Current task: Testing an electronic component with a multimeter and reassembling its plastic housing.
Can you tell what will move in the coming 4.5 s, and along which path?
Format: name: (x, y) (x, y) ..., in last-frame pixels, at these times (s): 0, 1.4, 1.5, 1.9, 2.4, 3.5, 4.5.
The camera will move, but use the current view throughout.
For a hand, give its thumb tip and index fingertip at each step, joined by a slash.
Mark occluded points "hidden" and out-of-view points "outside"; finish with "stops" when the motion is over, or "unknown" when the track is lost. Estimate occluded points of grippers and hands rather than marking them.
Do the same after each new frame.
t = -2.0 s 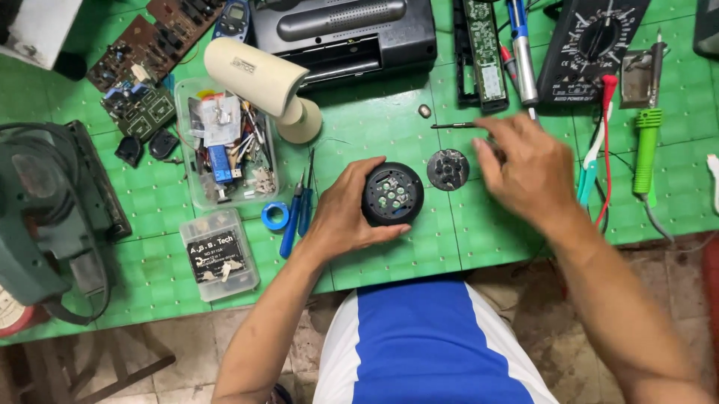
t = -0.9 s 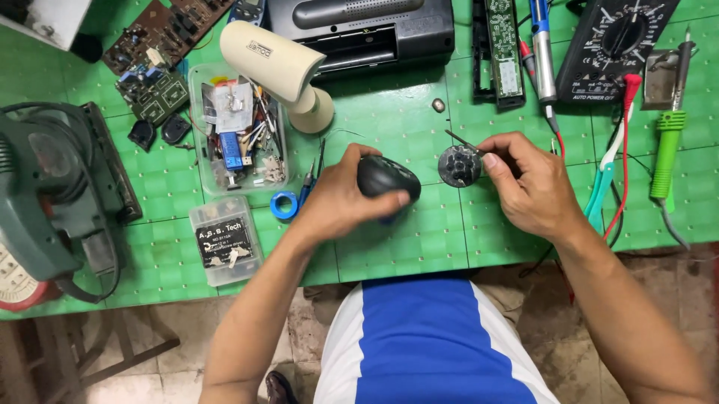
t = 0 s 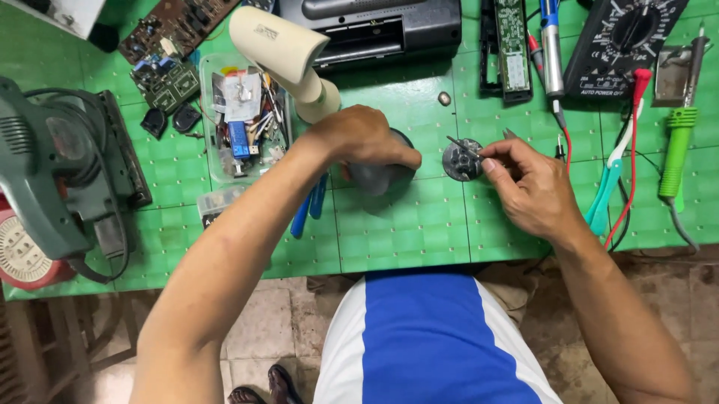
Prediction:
round black speaker: (381, 166) (393, 184) (399, 182) (416, 191) (419, 201) (418, 193) (407, 183)
thin metal screwdriver: (470, 150) (446, 197) (468, 180) (463, 194) (466, 200) (463, 195) (452, 210)
left hand: (432, 172)/(375, 157) (380, 222)/(418, 147) (388, 225)/(418, 143) (418, 242)/(415, 148) (419, 248)/(417, 159) (423, 228)/(411, 140) (367, 155)/(428, 146)
right hand: (489, 163)/(482, 154) (470, 198)/(457, 196) (486, 185)/(473, 176) (428, 230)/(436, 144) (431, 243)/(433, 164) (425, 235)/(435, 156) (404, 222)/(439, 148)

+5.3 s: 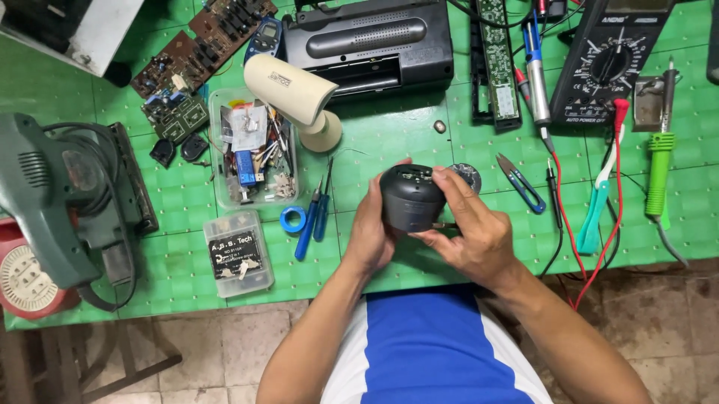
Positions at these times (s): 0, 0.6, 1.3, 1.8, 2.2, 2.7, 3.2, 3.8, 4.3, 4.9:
round black speaker: (411, 198) (412, 203) (411, 211) (411, 213) (410, 214) (416, 219) (412, 224) (415, 225) (420, 222) (422, 230)
thin metal screwdriver: (446, 226) (450, 232) (452, 232) (451, 236) (450, 239) (464, 216) hidden hidden (457, 199) (465, 229)
left hand: (371, 179)/(403, 160) (403, 209)/(401, 164) (403, 216)/(408, 173) (402, 221)/(407, 169) (403, 226)/(405, 170) (390, 222)/(421, 172) (387, 218)/(418, 178) (398, 234)/(418, 178) (417, 216)/(403, 177) (426, 267)/(405, 174)
right hand: (413, 230)/(435, 176) (416, 233)/(431, 180) (413, 247)/(427, 185) (418, 239)/(426, 186) (421, 241)/(424, 190) (447, 221)/(433, 196) (442, 219)/(427, 201) (444, 219)/(428, 201) (455, 203)/(425, 190) (462, 232)/(434, 203)

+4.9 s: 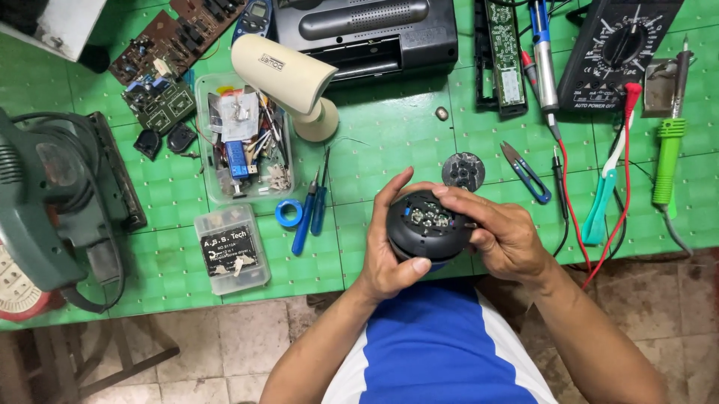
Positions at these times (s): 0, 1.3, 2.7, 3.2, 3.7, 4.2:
round black speaker: (427, 227) (426, 219) (414, 138) stops
cream desk lamp: (286, 79) (286, 79) (286, 79) (297, 84) (309, 116) (307, 120)
left hand: (432, 267)/(408, 167) (424, 259)/(406, 159) (386, 143)/(384, 130) (317, 122)/(287, 94) (304, 133)/(302, 133) (303, 145)/(297, 140)
right hand: (469, 229)/(439, 198) (466, 231)/(440, 197) (434, 152)/(432, 124) (440, 148)/(437, 119) stops

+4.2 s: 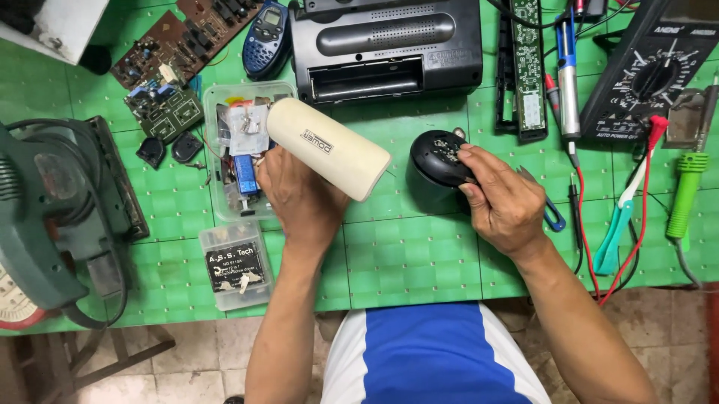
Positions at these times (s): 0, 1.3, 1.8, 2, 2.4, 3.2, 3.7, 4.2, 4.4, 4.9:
left hand: (317, 167)/(313, 163) (337, 157)/(316, 159) (434, 212)/(388, 139) (446, 209)/(410, 130) (445, 210)/(406, 135) (444, 201)/(411, 140) (448, 199)/(410, 149) stops
right hand: (464, 185)/(459, 155) (457, 187)/(457, 157) (451, 192)/(453, 162) (446, 195)/(448, 165) (448, 189)/(450, 160) (453, 192)/(456, 161) (453, 191)/(450, 173) stops

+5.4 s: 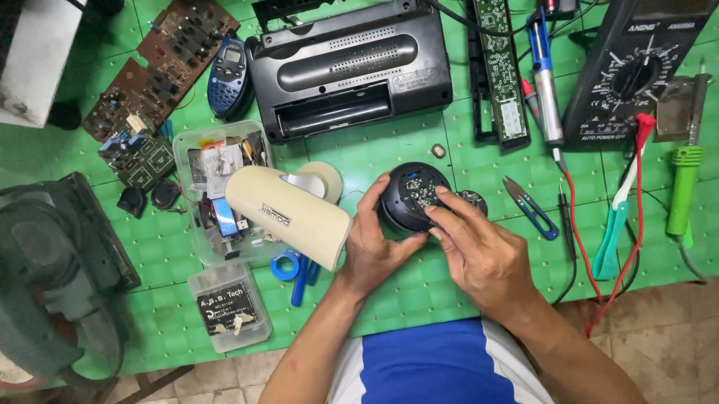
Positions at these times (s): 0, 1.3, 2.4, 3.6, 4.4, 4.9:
round black speaker: (413, 199) (410, 199) (412, 207) (425, 217) (424, 228) (418, 243)
left hand: (425, 225)/(382, 183) (424, 227)/(378, 181) (443, 230)/(396, 178) (437, 243)/(402, 186) (418, 267)/(401, 210) (433, 270)/(384, 214)
right hand: (436, 227)/(424, 211) (430, 230)/(420, 218) (422, 245)/(435, 203) (433, 256)/(424, 181) (419, 264)/(419, 197) (423, 264)/(431, 220)

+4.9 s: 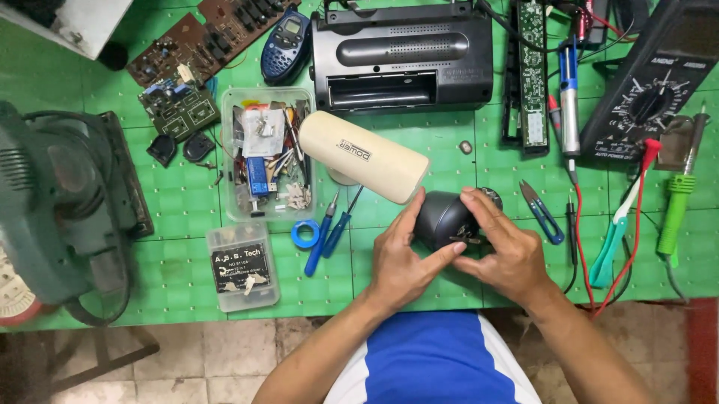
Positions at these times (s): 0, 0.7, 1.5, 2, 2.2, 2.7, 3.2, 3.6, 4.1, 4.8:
round black speaker: (446, 221) (448, 222) (440, 218) (435, 208) (442, 202) (445, 203) (447, 204) (450, 209) (440, 214) (426, 215)
thin metal screwdriver: hidden hidden (487, 224) (469, 193) (470, 175) (472, 174) (480, 182) (484, 186) (475, 194) (473, 190)
cream desk lamp: (363, 157) (363, 157) (363, 157) (363, 157) (363, 157) (363, 157) (350, 140) (338, 135) (342, 144) (342, 144)
left hand: (459, 247)/(418, 190) (458, 253)/(427, 189) (423, 225)/(417, 183) (418, 211)/(419, 191) (401, 191)/(417, 200) (413, 208)/(417, 218) (361, 170)/(326, 157) (354, 171)/(328, 157) (445, 255)/(401, 185) (435, 254)/(400, 187)
right hand: (445, 245)/(462, 201) (443, 250)/(467, 199) (460, 236)/(471, 181) (460, 205)/(447, 199) (474, 182)/(468, 215) (475, 180)/(477, 214) (476, 189)/(477, 219) (477, 198)/(479, 221) (452, 205)/(441, 196) (457, 199)/(454, 188)

